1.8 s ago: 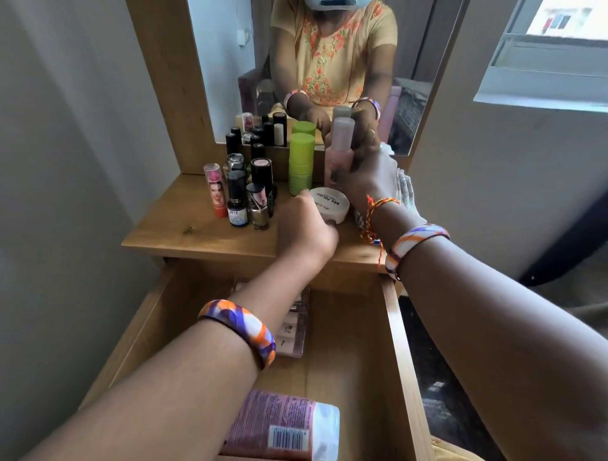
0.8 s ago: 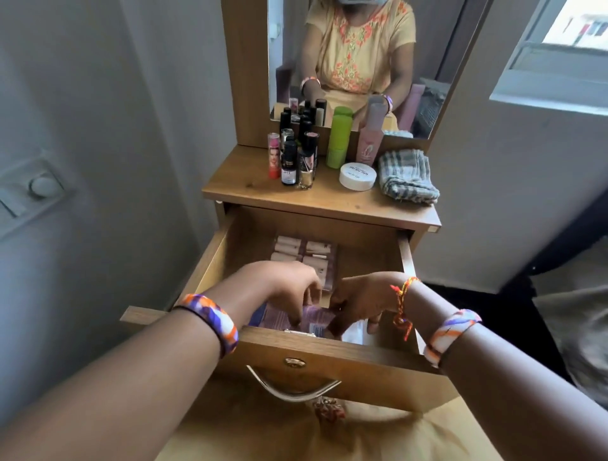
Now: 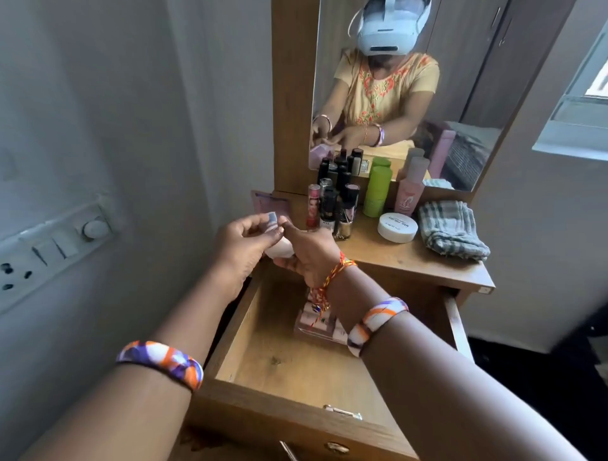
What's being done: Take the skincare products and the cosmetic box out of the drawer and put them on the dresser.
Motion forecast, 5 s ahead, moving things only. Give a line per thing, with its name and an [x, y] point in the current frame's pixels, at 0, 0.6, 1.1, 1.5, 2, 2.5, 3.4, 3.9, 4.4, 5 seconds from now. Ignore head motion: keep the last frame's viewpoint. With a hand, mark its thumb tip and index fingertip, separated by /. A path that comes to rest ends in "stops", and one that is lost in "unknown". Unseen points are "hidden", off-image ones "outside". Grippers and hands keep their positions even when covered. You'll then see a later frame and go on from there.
clear pink cosmetic box: [321, 318] [321, 318] [340, 316] [338, 336] [386, 282] [418, 227] [402, 224] stops
grey checked rag: [452, 229] [452, 229] [452, 229] [452, 229] [452, 229] [452, 229] [452, 229] [452, 229] [457, 224] [488, 242]
left hand: [279, 233]/[268, 213] [274, 234]/[274, 204] [328, 321]/[326, 305] [318, 317]/[307, 311] [351, 271]/[360, 268] [404, 262]/[386, 238] [394, 249]/[376, 211] [396, 252]/[401, 207] [399, 244]/[411, 207] [409, 249]/[418, 210]
right hand: [272, 216]/[274, 235] [335, 301]/[337, 299] [358, 336]/[362, 331] [359, 346]/[371, 351] [430, 320]/[429, 308] [457, 239]/[459, 227] [430, 246]/[442, 233] [425, 249]/[442, 232] [456, 258]/[452, 226] [513, 260]/[497, 243]

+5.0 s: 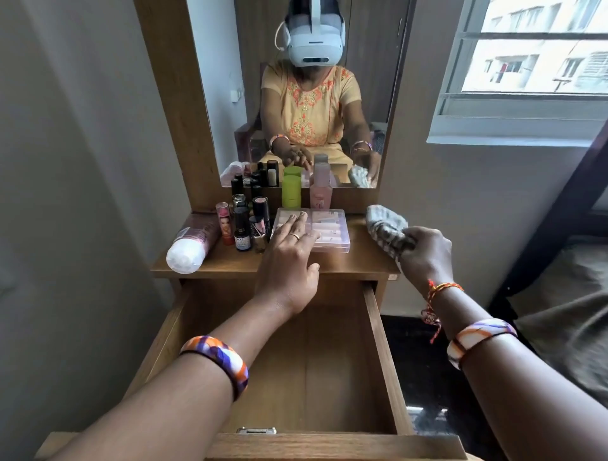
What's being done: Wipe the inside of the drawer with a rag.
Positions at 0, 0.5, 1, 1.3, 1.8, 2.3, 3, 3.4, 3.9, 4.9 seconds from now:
grey checked rag: [389, 233] [381, 241] [298, 333] [310, 338] [293, 305] [225, 309] [211, 314] [194, 392] [210, 379] [259, 385]
left hand: [317, 252]/[319, 213] [359, 277]/[328, 229] [300, 311]/[310, 312] [258, 313]/[260, 324] [185, 319]/[174, 325] [178, 308]/[171, 325] stops
right hand: [410, 245]/[398, 232] [417, 197]/[407, 216] [280, 312]/[275, 313] [311, 322]/[314, 338] [284, 331]/[285, 321] [225, 330]/[228, 316] [219, 352]/[216, 328] [219, 409]/[179, 399] [226, 380]/[188, 363] [251, 396]/[256, 374]

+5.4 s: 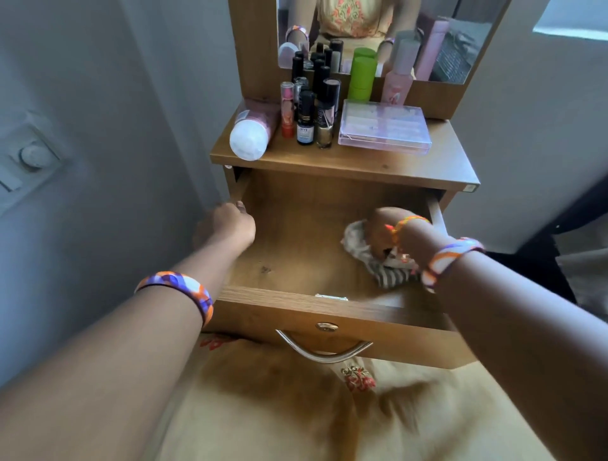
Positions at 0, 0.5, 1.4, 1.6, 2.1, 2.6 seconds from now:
grey checked rag: [373, 257] [308, 227] [254, 208] [257, 221] [247, 205] [304, 190]
left hand: [231, 198]/[227, 216] [234, 197]/[227, 216] [220, 205]/[218, 216] [223, 207]/[220, 215] [221, 210]/[218, 212] [229, 201]/[220, 216]
right hand: [377, 243]/[373, 249] [306, 220]/[311, 230] [238, 185]/[250, 188] [249, 220]/[242, 208] [239, 208]/[231, 182] [331, 222]/[322, 216]

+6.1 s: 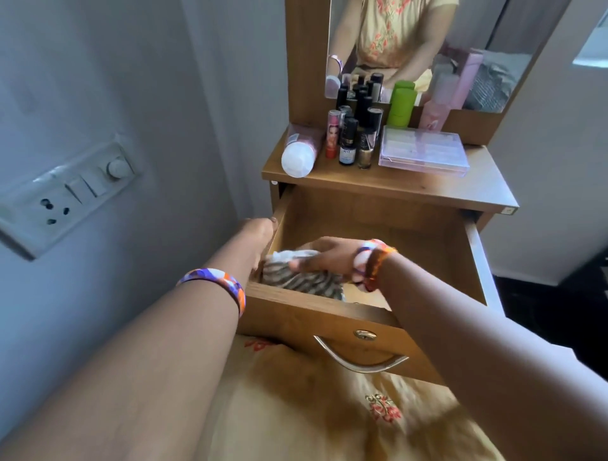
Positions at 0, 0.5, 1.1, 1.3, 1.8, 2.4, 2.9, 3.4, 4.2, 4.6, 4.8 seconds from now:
grey checked rag: [299, 274] [298, 274] [363, 251] [418, 274] [310, 239] [308, 234] [289, 284] [303, 265] [302, 248] [357, 230] [409, 239]
right hand: [286, 264]/[286, 269] [300, 280]/[286, 270] [356, 273]/[348, 249] [408, 267]/[408, 260] [306, 234]/[308, 226] [311, 254]/[306, 233] [300, 291]/[278, 285] [322, 290]/[294, 269] [311, 271]/[295, 244] [359, 244]/[349, 220] [400, 247]/[402, 236]

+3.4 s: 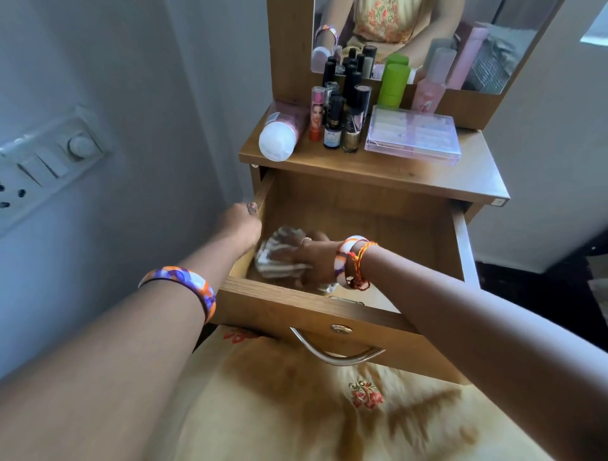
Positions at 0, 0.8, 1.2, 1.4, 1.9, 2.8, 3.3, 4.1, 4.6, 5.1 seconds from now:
grey checked rag: [283, 255] [283, 236] [342, 218] [395, 229] [428, 303] [281, 255] [262, 222] [371, 198] [444, 217] [452, 312]
left hand: [249, 200]/[249, 217] [250, 200]/[247, 215] [249, 202]/[247, 215] [250, 202]/[247, 216] [250, 203]/[246, 214] [257, 209]/[253, 223] [216, 171]/[232, 205] [253, 200]/[247, 229] stops
right hand: [302, 281]/[274, 258] [291, 261]/[275, 232] [344, 233]/[334, 207] [386, 237]/[388, 225] [401, 288]/[404, 285] [275, 249]/[263, 242] [260, 224]/[249, 199] [395, 230]/[391, 230] [414, 233]/[417, 227] [395, 309]/[420, 314]

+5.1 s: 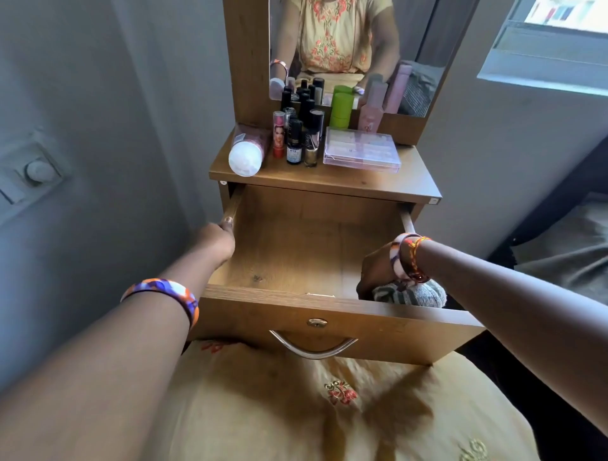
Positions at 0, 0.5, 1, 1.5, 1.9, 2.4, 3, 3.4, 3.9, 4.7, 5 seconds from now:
grey checked rag: [409, 293] [286, 283] [246, 204] [237, 238] [224, 267] [444, 284] [440, 278] [430, 214] [375, 217] [388, 236] [408, 226]
left hand: [226, 215]/[217, 242] [237, 219]/[217, 243] [227, 233]/[230, 251] [172, 177]/[196, 206] [187, 115]/[222, 138] [296, 156]/[283, 140] [349, 242]/[363, 250] [408, 213]/[399, 215] [362, 177]/[367, 171] [375, 231]/[365, 168] [405, 212]/[388, 209]
right hand: [363, 298]/[383, 299] [237, 274]/[248, 275] [235, 206]/[245, 178] [248, 232]/[214, 215] [232, 264]/[183, 252] [441, 283]/[428, 292] [427, 254]/[402, 258] [437, 185]/[424, 159] [409, 185]/[388, 219] [412, 247]/[402, 223] [431, 221]/[421, 214]

